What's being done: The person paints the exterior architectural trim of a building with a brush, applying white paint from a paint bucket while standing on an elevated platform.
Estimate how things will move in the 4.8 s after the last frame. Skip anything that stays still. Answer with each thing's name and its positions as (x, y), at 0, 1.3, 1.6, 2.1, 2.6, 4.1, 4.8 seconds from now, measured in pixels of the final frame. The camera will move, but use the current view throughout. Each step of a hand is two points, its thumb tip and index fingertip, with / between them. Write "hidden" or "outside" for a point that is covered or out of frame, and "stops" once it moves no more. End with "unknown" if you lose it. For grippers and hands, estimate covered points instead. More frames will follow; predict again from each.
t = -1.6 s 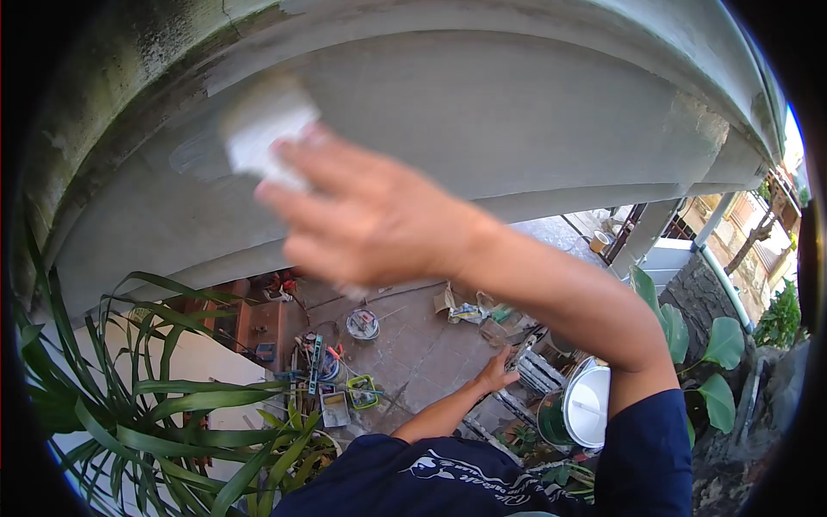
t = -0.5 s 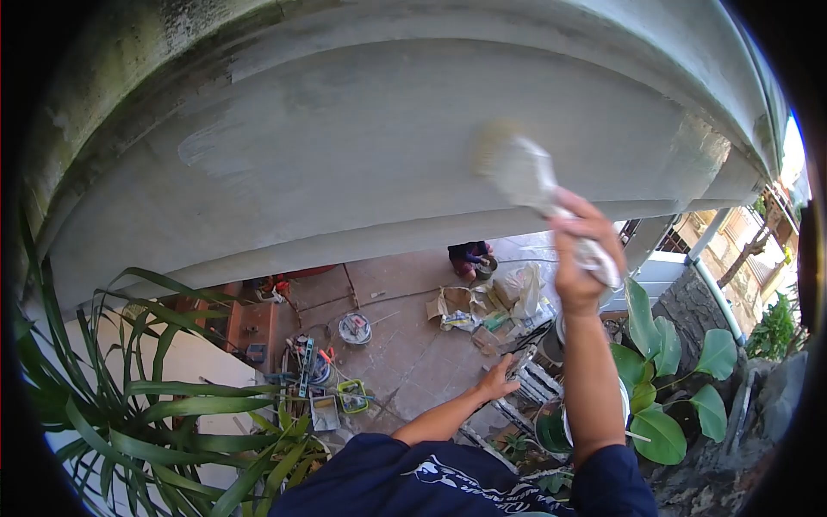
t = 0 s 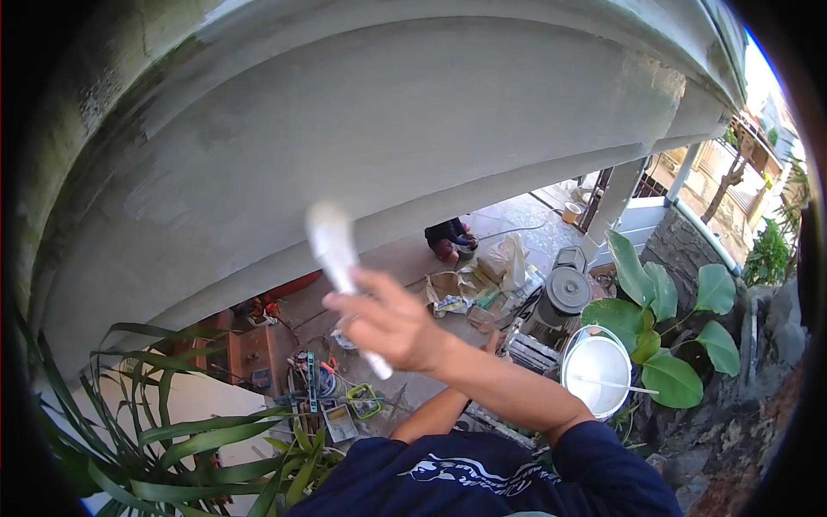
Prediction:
white paint-covered brush: (344, 278) (609, 195) (398, 298) (598, 174) (653, 143) (654, 93) (601, 327)
right hand: (349, 327)/(360, 325) (598, 210)/(602, 206) (408, 348)/(418, 342) (587, 191)/(587, 190) (646, 153)/(648, 150) (648, 104)/(647, 100) (600, 347)/(610, 342)

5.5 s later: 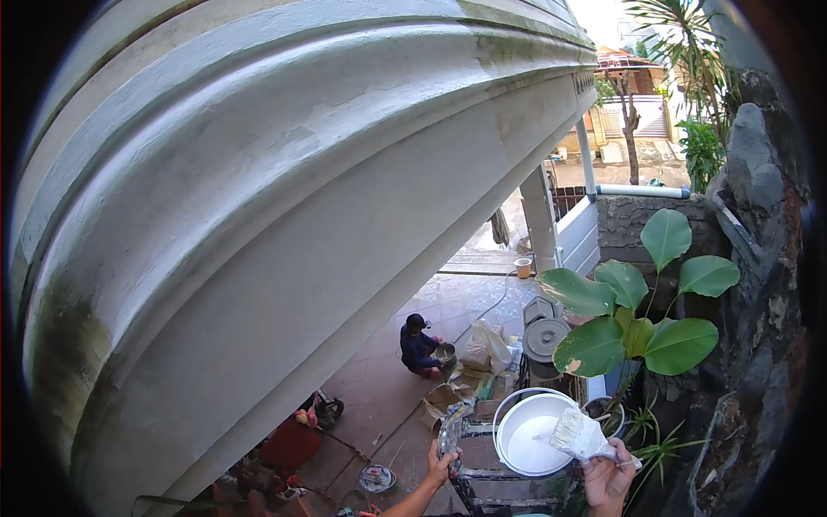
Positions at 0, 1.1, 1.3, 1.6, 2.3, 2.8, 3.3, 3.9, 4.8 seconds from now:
white paint-covered brush: (591, 442) (614, 434) (612, 432) (604, 427) (581, 409) (570, 416) (575, 426) (532, 426) (534, 425)
right hand: (624, 445)/(614, 440) (634, 441)/(631, 430) (637, 437)/(629, 426) (618, 439)/(617, 424) (609, 428)/(601, 416) (594, 424)/(590, 412) (587, 428)/(589, 419) (526, 427)/(531, 425) (534, 419)/(538, 417)

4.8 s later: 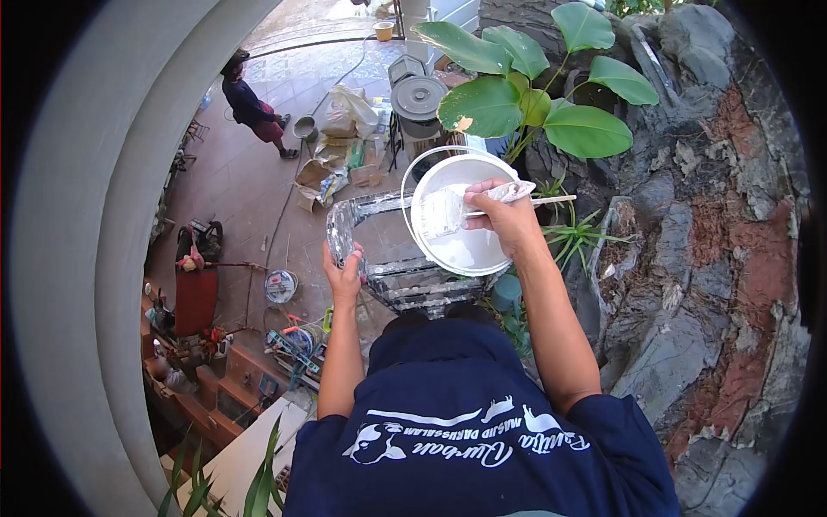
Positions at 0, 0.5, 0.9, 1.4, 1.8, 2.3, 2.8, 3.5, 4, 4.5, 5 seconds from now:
white paint-covered brush: (468, 206) (501, 214) (538, 243) (533, 226) (536, 231) (551, 239) (558, 242) (555, 241) (556, 244) (550, 243) (548, 249)
right hand: (467, 196)/(470, 193) (511, 212)/(512, 204) (556, 256)/(558, 245) (559, 237)/(554, 224) (566, 240)/(559, 229) (573, 250)/(571, 244) (579, 253)/(577, 246) (577, 253)/(575, 245) (575, 256)/(574, 248) (570, 255)/(569, 247) (566, 259)/(566, 252)

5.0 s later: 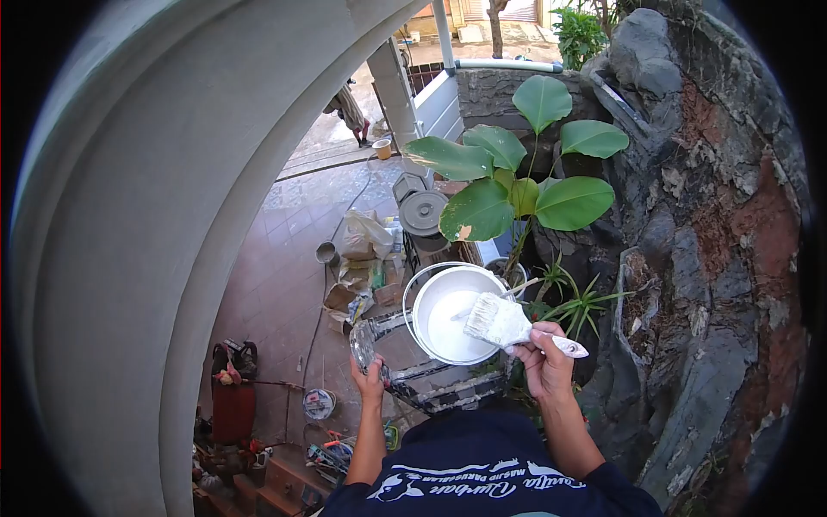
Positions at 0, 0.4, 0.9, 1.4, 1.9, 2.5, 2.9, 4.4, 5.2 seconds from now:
white paint-covered brush: (519, 327) (524, 322) (539, 290) (546, 269) (529, 302) (507, 312) (444, 270) hidden hidden
left hand: (376, 361)/(369, 352) (376, 360)/(370, 354) (375, 361)/(370, 356) (376, 360)/(370, 354) (375, 360)/(368, 354) (378, 359)/(371, 355) (379, 360)/(371, 353) (383, 347)/(370, 339) (384, 345)/(368, 336)
right hand: (536, 331)/(535, 325) (541, 324)/(541, 318) (563, 295)/(560, 286) (572, 273)/(570, 263) (554, 306)/(552, 297) (541, 310)/(531, 303) (472, 275)/(475, 260) unknown

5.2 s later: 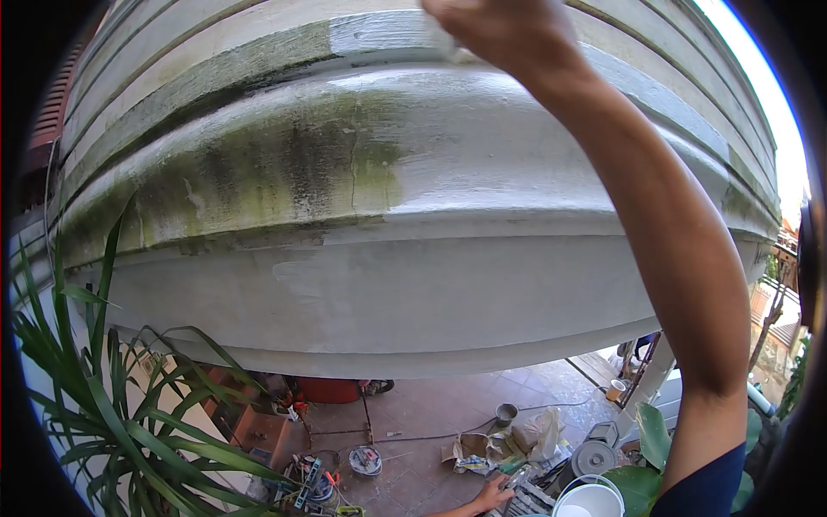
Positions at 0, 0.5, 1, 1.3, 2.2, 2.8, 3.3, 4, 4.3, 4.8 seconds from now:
white paint-covered brush: (452, 39) (600, 41) (577, 35) (558, 31) (654, 76) (752, 168) (742, 156) (729, 140) (666, 100) (521, 23)
right hand: outside (607, 24)/(604, 22) (552, 19)/(542, 20) (586, 7)/(584, 11) (645, 91)/(647, 89) (744, 159)/(748, 162) (737, 118)/(742, 120) (722, 130)/(725, 135) (672, 76)/(673, 81) outside

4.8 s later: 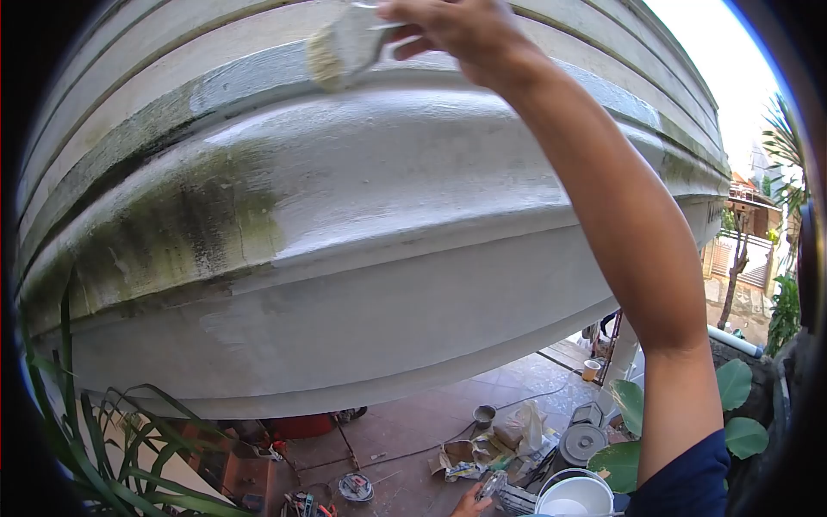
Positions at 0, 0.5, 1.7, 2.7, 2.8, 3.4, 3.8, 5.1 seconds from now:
white paint-covered brush: (368, 35) (496, 19) (223, 93) (349, 169) (460, 167) (708, 213) (628, 478) (560, 509)
right hand: outside (475, 21)/(481, 20) (229, 106)/(234, 103) (385, 177)/(349, 175) (466, 131)/(453, 127) (710, 205)/(710, 204) (628, 473)/(631, 472) (554, 509)/(560, 510)

